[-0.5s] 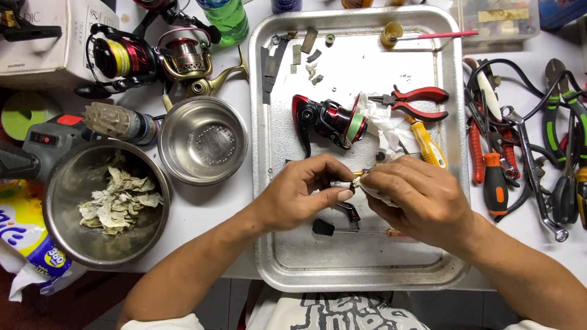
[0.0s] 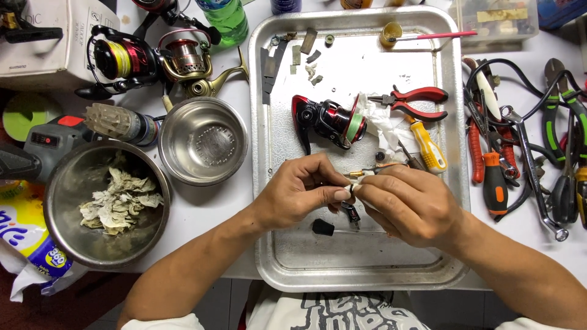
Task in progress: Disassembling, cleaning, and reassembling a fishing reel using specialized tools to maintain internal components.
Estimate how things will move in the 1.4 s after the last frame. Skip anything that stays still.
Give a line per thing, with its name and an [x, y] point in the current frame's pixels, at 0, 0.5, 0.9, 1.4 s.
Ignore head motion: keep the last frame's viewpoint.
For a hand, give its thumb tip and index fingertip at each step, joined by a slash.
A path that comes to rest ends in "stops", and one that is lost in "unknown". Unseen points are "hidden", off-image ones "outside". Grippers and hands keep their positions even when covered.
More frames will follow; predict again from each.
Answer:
small metal reel part: [351, 189] [347, 176] [352, 186] [346, 177]
small white tissue wad: [358, 188] [372, 189] [359, 183] [368, 189]
left hand: [347, 194]/[348, 185] [342, 181]/[341, 174] [346, 193]/[345, 186] [342, 181]/[340, 176]
right hand: [359, 193]/[353, 193] [362, 183]/[353, 175] [359, 193]/[356, 190] [358, 183]/[354, 174]

